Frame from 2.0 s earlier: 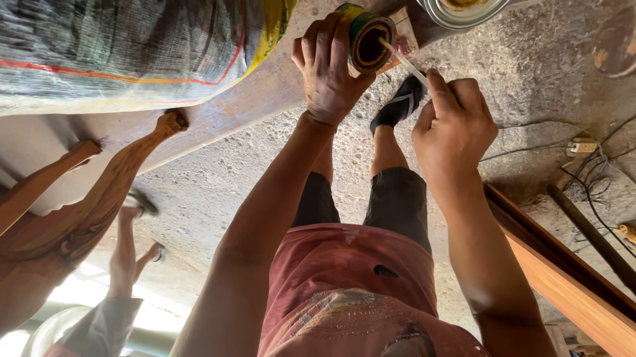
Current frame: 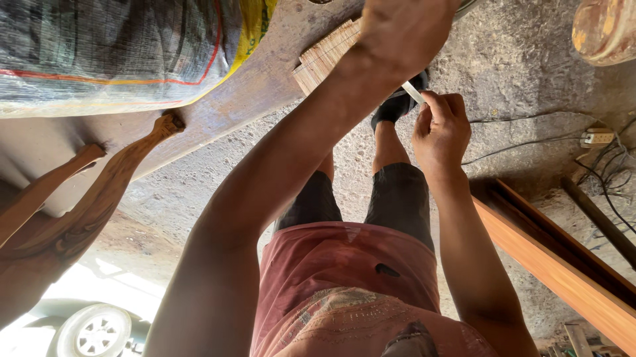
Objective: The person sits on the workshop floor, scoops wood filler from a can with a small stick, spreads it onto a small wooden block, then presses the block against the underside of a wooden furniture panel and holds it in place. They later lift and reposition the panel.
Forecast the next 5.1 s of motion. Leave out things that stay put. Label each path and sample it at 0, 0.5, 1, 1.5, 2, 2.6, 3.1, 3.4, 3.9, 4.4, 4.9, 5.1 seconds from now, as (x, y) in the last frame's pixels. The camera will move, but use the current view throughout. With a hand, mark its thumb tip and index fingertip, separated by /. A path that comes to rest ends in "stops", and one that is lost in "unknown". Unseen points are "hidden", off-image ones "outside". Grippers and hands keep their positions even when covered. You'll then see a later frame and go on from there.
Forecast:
wooden mixing board with filler: (330, 57) (330, 57) (330, 57) (361, 69) (385, 341) hidden hidden hidden hidden hidden hidden hidden
small putty knife: (416, 96) (415, 82) (413, 83) (426, 99) (540, 268) hidden hidden hidden hidden hidden hidden hidden
right hand: (425, 106)/(422, 94) (431, 99)/(429, 86) (428, 97)/(426, 84) (437, 114)/(437, 104) (547, 277)/(564, 273) unknown

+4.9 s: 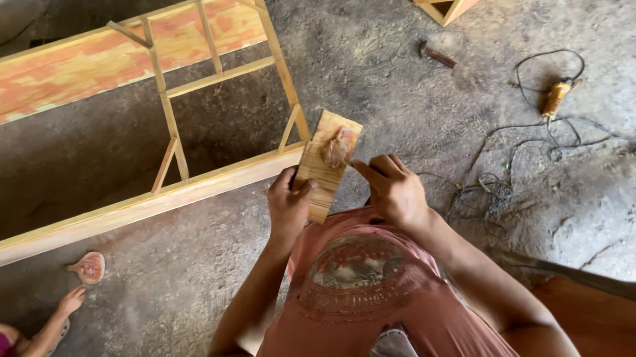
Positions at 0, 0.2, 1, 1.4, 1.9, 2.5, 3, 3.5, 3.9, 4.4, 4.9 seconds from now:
wooden mixing board with filler: (327, 165) (345, 127) outside outside outside outside outside outside outside outside outside
small putty knife: (352, 162) (377, 105) outside outside outside outside outside outside outside outside outside
left hand: (314, 185)/(308, 172) (329, 145)/(323, 134) outside outside outside outside outside outside outside outside outside
right hand: (380, 171)/(360, 154) (400, 115)/(385, 109) outside outside outside outside outside outside outside outside outside

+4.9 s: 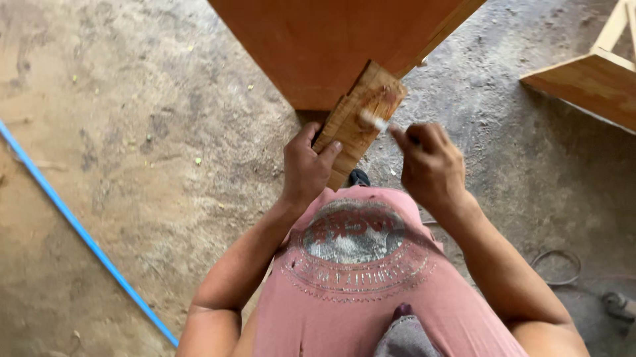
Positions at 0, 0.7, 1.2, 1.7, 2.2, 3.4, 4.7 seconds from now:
wooden mixing board with filler: (358, 122) (345, 137) (331, 119) (333, 103) (336, 83) (323, 80) (335, 95)
small putty knife: (385, 126) (378, 142) (363, 141) (390, 95) (358, 108) (350, 109) (390, 116)
left hand: (337, 144)/(332, 136) (318, 147)/(319, 134) (308, 134)/(312, 117) (305, 116)/(308, 99) (307, 99)/(310, 83) (294, 98)/(298, 81) (310, 109)/(311, 89)
right hand: (414, 135)/(397, 129) (388, 168)/(382, 154) (383, 151)/(371, 139) (401, 107)/(385, 101) (377, 116)/(368, 103) (373, 118)/(358, 102) (388, 126)/(377, 109)

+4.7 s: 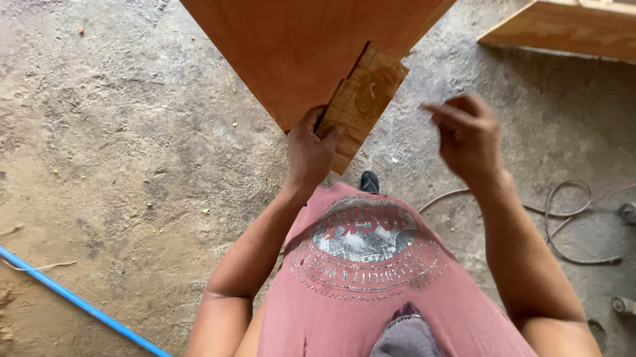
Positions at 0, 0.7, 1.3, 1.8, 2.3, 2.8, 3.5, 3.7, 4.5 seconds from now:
wooden mixing board with filler: (360, 105) (362, 105) (360, 109) (351, 103) (348, 108) (352, 104) (340, 120) (322, 120) (352, 159)
small putty knife: (421, 107) (407, 99) (407, 88) (396, 106) (426, 76) (388, 97) (403, 88) (413, 117) (366, 160)
left hand: (340, 125)/(334, 107) (336, 125)/(332, 108) (335, 128)/(330, 111) (329, 121)/(325, 105) (329, 124)/(326, 107) (330, 126)/(327, 110) (316, 141)/(315, 123) (308, 147)/(307, 128) (347, 199)/(338, 186)
right hand: (422, 116)/(409, 105) (413, 116)/(402, 106) (426, 101)/(413, 97) (413, 113)/(401, 105) (446, 91)/(437, 78) (411, 111)/(399, 101) (421, 95)/(406, 91) (418, 135)/(418, 128) (357, 172)/(358, 174)

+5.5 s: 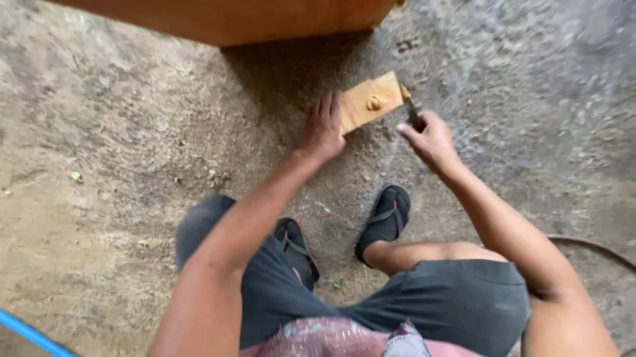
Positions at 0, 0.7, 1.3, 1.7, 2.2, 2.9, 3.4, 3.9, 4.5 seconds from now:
small putty knife: (412, 109) (373, 135) (394, 117) (380, 125) (381, 124) (380, 123) (391, 108) (386, 114) (392, 119)
left hand: (339, 123)/(340, 81) (332, 128)/(330, 108) (333, 129)/(330, 115) (332, 132)/(329, 114) (335, 132)/(331, 115) (337, 139)/(333, 122) (336, 133)/(333, 120) (340, 140)/(332, 123) (337, 132)/(330, 123)
right hand: (400, 125)/(406, 124) (392, 140)/(383, 132) (405, 128)/(398, 119) (396, 131)/(387, 125) (392, 126)/(386, 122) (396, 135)/(385, 125) (401, 117)/(391, 110) (400, 127)/(385, 111) (411, 129)/(401, 116)

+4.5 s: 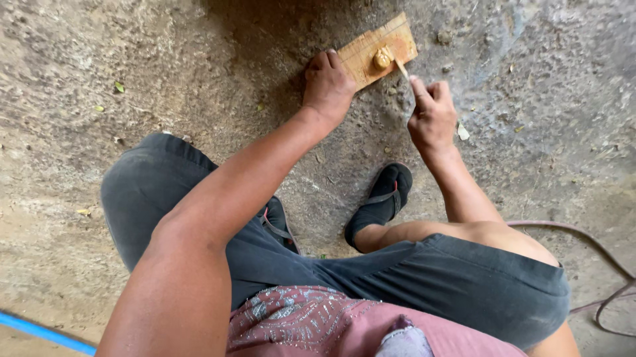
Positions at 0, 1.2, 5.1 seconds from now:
wooden mixing board with filler: (373, 56) (377, 50) (363, 80)
small putty knife: (406, 75) (414, 49) hidden
left hand: (335, 84)/(327, 72) (345, 64)/(337, 54) unknown
right hand: (429, 90)/(419, 73) (420, 66)/(422, 72) unknown

